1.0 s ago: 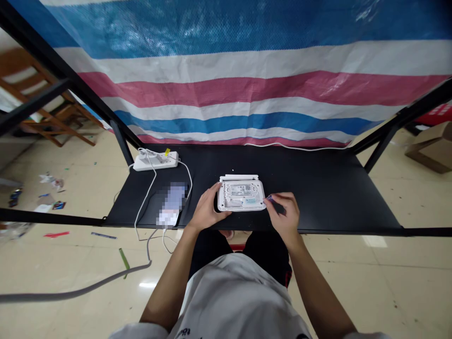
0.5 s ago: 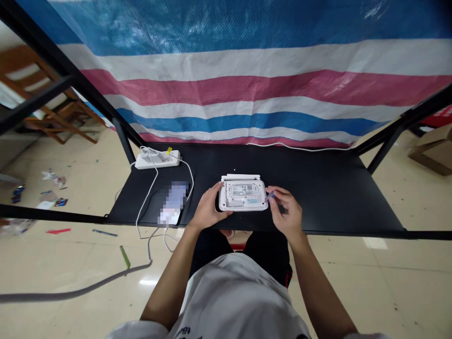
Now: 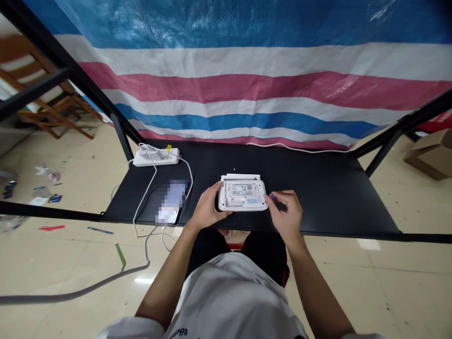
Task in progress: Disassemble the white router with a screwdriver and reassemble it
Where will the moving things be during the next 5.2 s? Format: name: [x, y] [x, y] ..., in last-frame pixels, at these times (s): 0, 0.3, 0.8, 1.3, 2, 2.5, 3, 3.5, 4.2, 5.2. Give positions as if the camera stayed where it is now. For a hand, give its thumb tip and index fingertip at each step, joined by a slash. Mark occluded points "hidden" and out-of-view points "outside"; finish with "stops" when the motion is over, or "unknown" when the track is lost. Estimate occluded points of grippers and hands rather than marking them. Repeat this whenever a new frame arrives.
purple-handled screwdriver: [272, 198] [250, 198] [234, 199] [234, 198] [229, 198] [231, 199] [230, 200] [227, 199] [230, 200] [281, 188]
left hand: [230, 212]/[223, 182] [234, 211]/[229, 182] [235, 210]/[232, 183] [234, 209]/[232, 183] [234, 210]/[231, 183] [234, 209]/[232, 183] [235, 210]/[231, 183] [236, 212]/[231, 183] [238, 209]/[235, 182] [233, 204]/[226, 173]
right hand: [268, 197]/[273, 195] [249, 202]/[255, 197] [234, 201]/[236, 198] [235, 201]/[233, 194] [231, 202]/[224, 197] [232, 202]/[228, 195] [231, 202]/[226, 197] [228, 202]/[225, 201] [233, 203]/[229, 201] [279, 194]/[283, 198]

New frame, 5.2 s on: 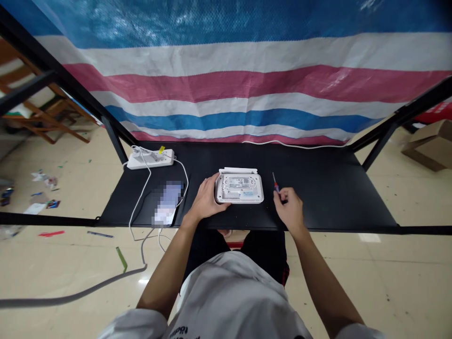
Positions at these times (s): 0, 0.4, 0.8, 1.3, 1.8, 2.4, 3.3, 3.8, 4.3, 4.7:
purple-handled screwdriver: [276, 186] [269, 192] [267, 190] [267, 190] [267, 190] [268, 188] [229, 166] [218, 171] stops
left hand: [229, 204]/[221, 173] [223, 194]/[217, 174] [214, 185]/[216, 178] [213, 184]/[215, 180] [213, 186]/[216, 180] [231, 202]/[218, 174] stops
right hand: [275, 193]/[279, 196] [272, 191]/[274, 197] [283, 187]/[282, 189] [277, 190]/[277, 192] [266, 193]/[271, 200] [268, 195]/[271, 200] [228, 170]/[232, 161] [218, 173]/[212, 167] stops

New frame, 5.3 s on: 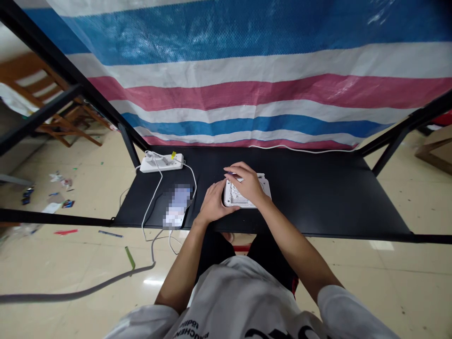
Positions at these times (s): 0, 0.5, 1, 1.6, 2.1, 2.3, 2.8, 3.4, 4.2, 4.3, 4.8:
right hand: [227, 176]/[223, 171] [234, 168]/[230, 163] [230, 174]/[224, 170] [230, 175]/[224, 170] [229, 175]/[225, 170] [228, 175]/[224, 170] [234, 168]/[228, 161] [227, 178]/[222, 171] [230, 173]/[224, 168] [232, 172]/[226, 166] [227, 178]/[221, 172]

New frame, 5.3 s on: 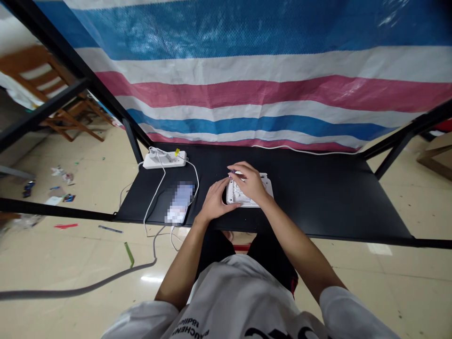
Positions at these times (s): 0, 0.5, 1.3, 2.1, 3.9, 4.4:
white router: [249, 190] [249, 190] [250, 190] [250, 191] [249, 188] [255, 183]
left hand: [240, 205]/[231, 178] [241, 207]/[232, 177] [243, 210]/[231, 176] [242, 210]/[231, 177] [244, 205]/[233, 179] [230, 168]/[237, 178]

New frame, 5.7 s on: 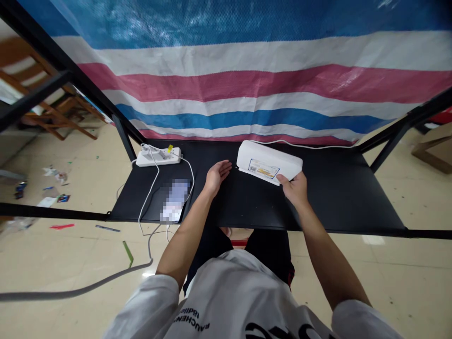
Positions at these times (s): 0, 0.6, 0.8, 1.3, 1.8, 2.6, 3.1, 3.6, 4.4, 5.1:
white router: [268, 164] [253, 187] [254, 187] [257, 186] [254, 188] stops
purple-handled screwdriver: hidden hidden hidden [297, 172] [287, 169] [277, 173] stops
left hand: [222, 162]/[228, 161] [219, 161]/[227, 163] [230, 169]/[233, 164] [260, 203]/[255, 179] [258, 206]/[253, 182] [271, 208]/[267, 183] stops
right hand: [276, 174]/[281, 166] [275, 190]/[267, 185] [279, 189]/[267, 185] [293, 174]/[291, 159] [291, 163]/[293, 159] [275, 174]/[272, 165] [279, 172]/[277, 165] stops

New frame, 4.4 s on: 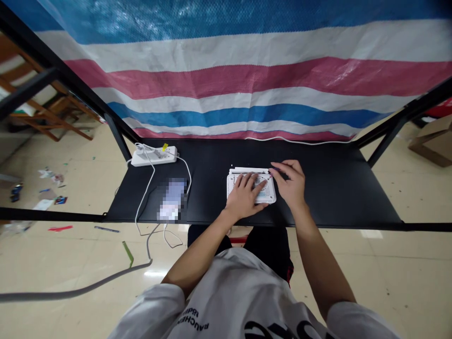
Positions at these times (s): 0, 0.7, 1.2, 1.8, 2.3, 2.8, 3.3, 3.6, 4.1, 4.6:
purple-handled screwdriver: [275, 170] [276, 171] [274, 167] [275, 168] [276, 170] [275, 171] [277, 171] [283, 168] [288, 170] [278, 176]
right hand: [273, 170]/[272, 161] [274, 169]/[273, 159] [273, 169]/[270, 157] [274, 169]/[273, 156] [277, 170]/[274, 159] [277, 171]/[275, 162] [281, 171]/[281, 161] [289, 167]/[290, 155] [281, 166]/[280, 167] [269, 176]/[270, 179]

